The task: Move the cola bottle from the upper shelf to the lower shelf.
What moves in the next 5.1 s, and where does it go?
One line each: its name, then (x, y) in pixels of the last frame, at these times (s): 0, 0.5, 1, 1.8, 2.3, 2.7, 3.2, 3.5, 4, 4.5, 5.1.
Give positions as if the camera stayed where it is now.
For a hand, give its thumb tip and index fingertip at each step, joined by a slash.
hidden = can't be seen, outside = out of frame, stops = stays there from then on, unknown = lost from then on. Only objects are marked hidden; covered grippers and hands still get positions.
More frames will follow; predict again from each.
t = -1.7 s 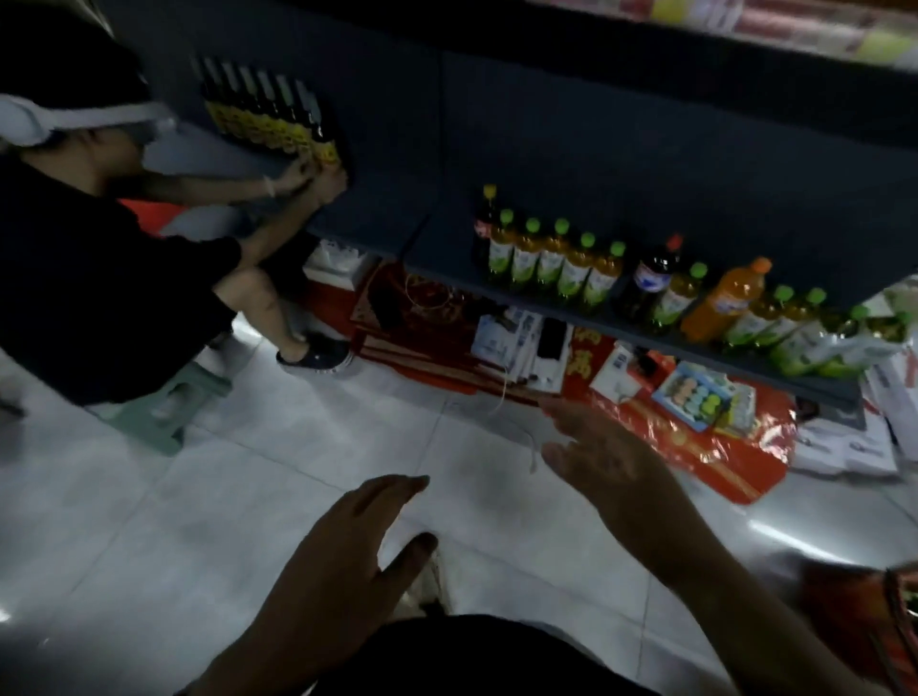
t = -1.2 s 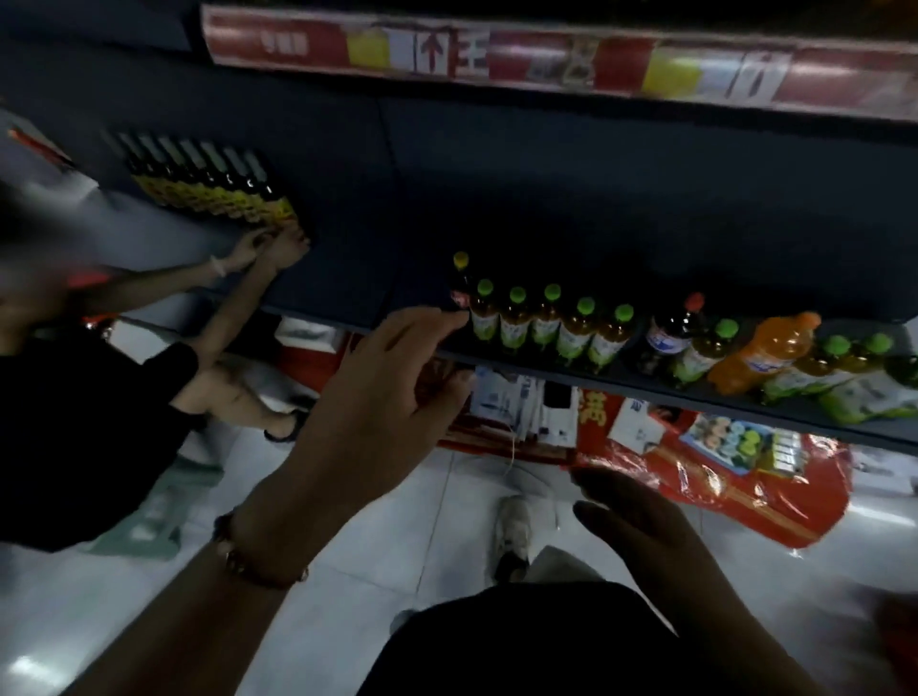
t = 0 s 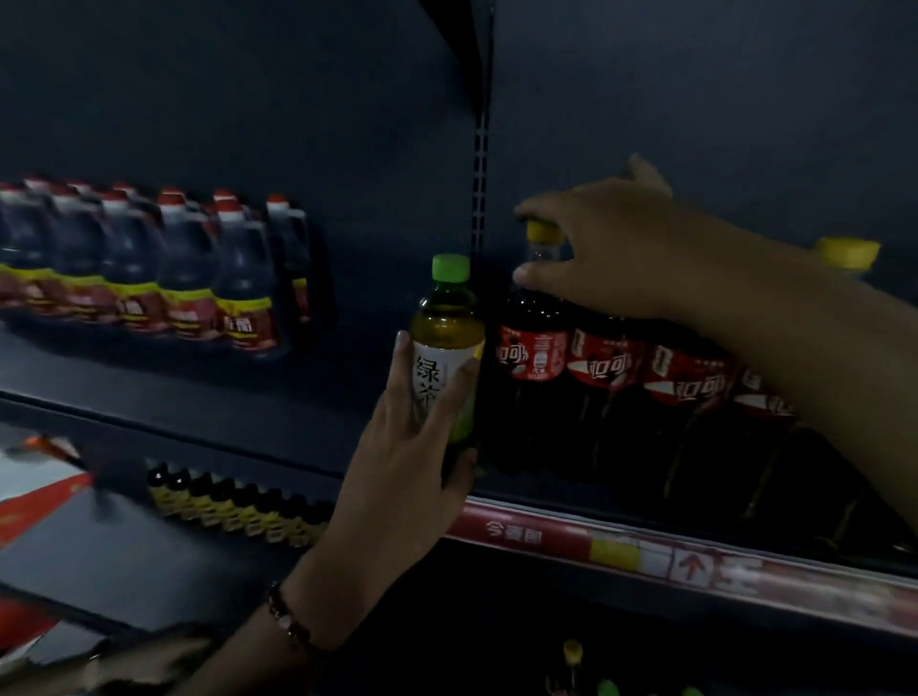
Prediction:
cola bottle with yellow cap: (531, 359) (524, 382) outside outside outside outside (514, 676) (515, 672) (516, 683) stops
left hand: (473, 454)/(468, 358) (485, 463)/(470, 379) outside/(640, 658) outside outside outside/(517, 680) outside/(514, 650) outside/(514, 641) outside/(527, 661) outside/(573, 650) outside
right hand: (512, 262)/(514, 200) (532, 262)/(524, 224) (685, 525)/(672, 435) outside outside outside outside/(531, 689) outside outside outside outside

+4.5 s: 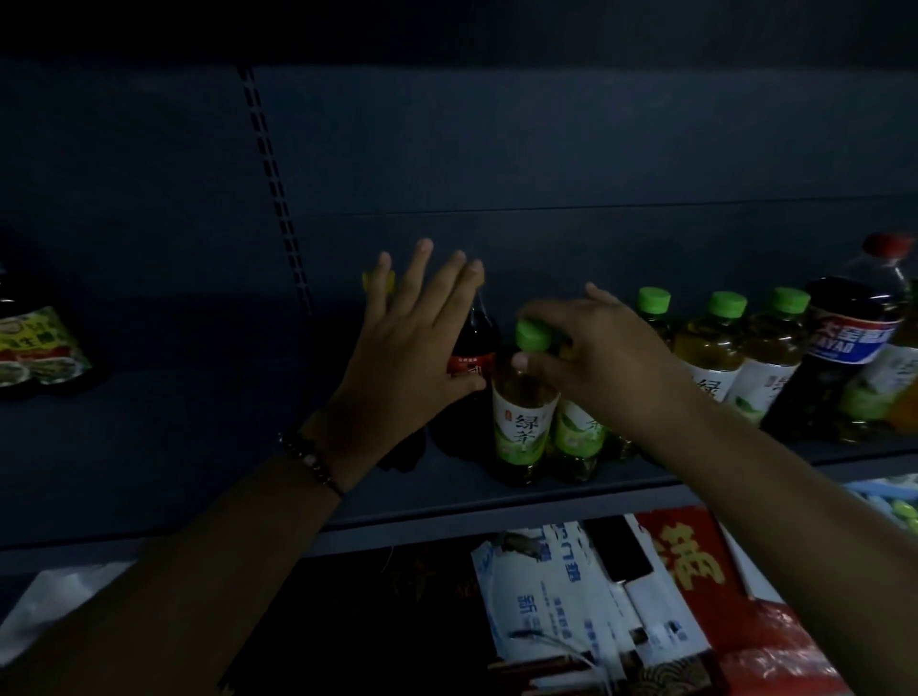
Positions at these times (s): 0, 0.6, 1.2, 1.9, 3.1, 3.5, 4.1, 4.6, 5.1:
green tea bottle with green cap: (524, 408) (837, 296) hidden hidden hidden hidden hidden hidden hidden

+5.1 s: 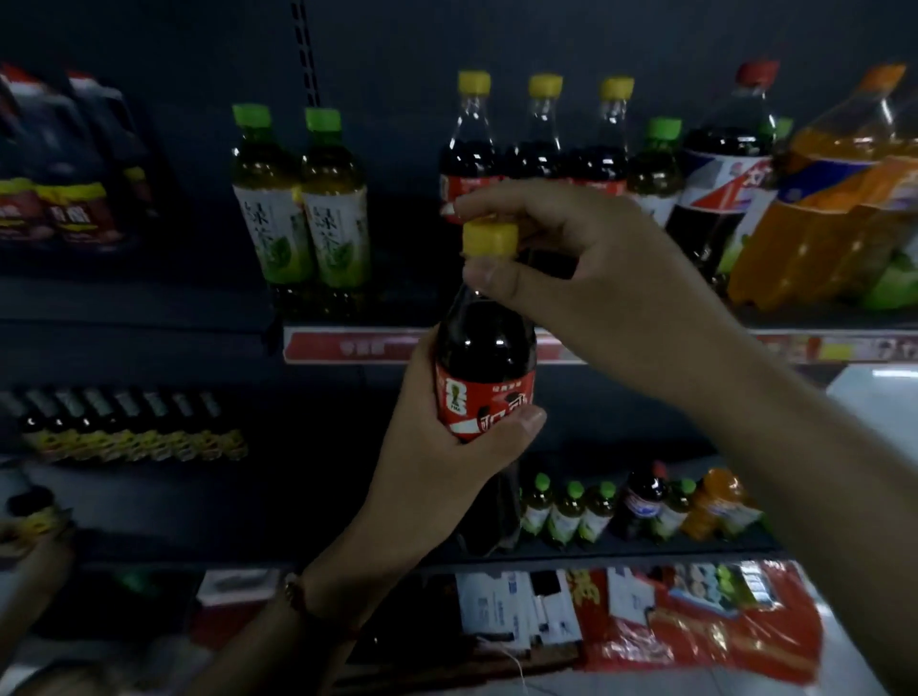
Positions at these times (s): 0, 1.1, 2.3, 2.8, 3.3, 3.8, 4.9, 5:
cola bottle with yellow cap: (485, 399) (500, 613) (478, 521) stops
green tea bottle with green cap: (535, 508) (535, 508) (535, 508) (535, 508) (535, 508) (509, 523) (602, 604) (629, 626)
left hand: (542, 415)/(485, 327) (503, 604)/(484, 567) (489, 540)/(479, 500) (490, 528)/(475, 489) (480, 532)/(483, 501) (482, 540)/(484, 508) (635, 647)/(598, 561) (664, 673)/(616, 574)
right hand: (470, 268)/(452, 209) outside/(524, 671) (469, 560)/(486, 526) (472, 563)/(488, 523) (491, 552)/(492, 516) (504, 512)/(502, 489) (621, 579)/(604, 551) (677, 593)/(666, 544)

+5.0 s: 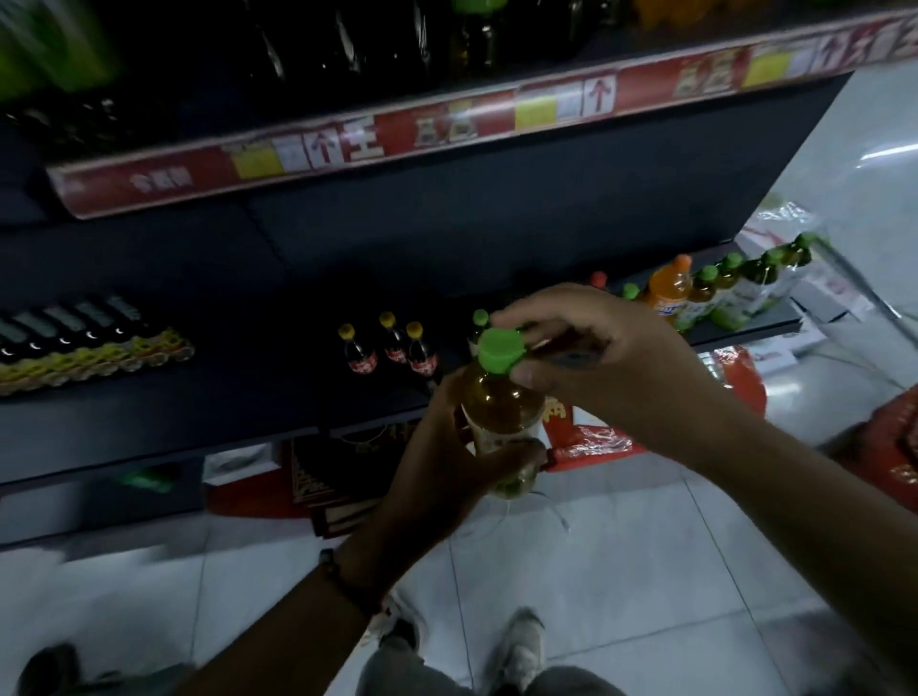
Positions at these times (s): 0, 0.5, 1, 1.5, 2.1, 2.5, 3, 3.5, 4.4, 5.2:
cola bottle with yellow cap: hidden outside outside outside outside outside outside outside (212, 10) (501, 370)
green tea bottle with green cap: (503, 416) (502, 442) (329, 358) (36, 52) outside outside stops
left hand: (535, 450)/(495, 373) (537, 434)/(514, 400) (265, 302)/(272, 271) outside outside outside (123, 5)/outside (141, 34)/outside (203, 101)/outside (578, 382)/(514, 323)
right hand: (516, 370)/(493, 318) (555, 600)/(522, 470) (335, 463)/(352, 374) (61, 152)/(79, 89) (118, 81)/outside (172, 87)/outside outside outside outside (562, 492)/(545, 424)

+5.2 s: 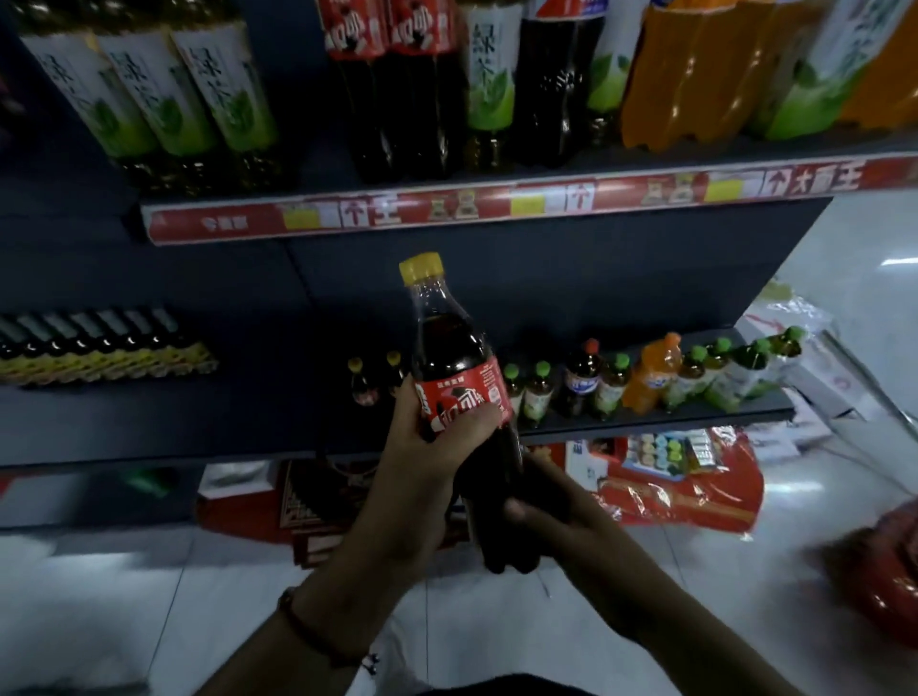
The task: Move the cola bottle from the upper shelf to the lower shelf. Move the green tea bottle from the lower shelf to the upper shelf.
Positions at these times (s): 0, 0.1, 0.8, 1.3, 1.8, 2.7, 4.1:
cola bottle with yellow cap: (466, 406) (475, 424) (489, 486) (462, 454) (454, 403) stops
green tea bottle with green cap: (479, 393) (479, 393) (479, 393) (479, 393) (479, 393) (479, 393) (477, 439)
left hand: (510, 416)/(474, 367) (499, 423)/(487, 387) (480, 484)/(485, 456) (460, 461)/(444, 419) (438, 418)/(430, 387) (443, 414)/(440, 384) (471, 456)/(468, 435)
right hand: (488, 505)/(491, 453) (502, 556)/(509, 479) (493, 553)/(491, 541) (456, 491)/(456, 471) (438, 431)/(444, 411) (438, 421)/(452, 394) (472, 425)/(467, 411)

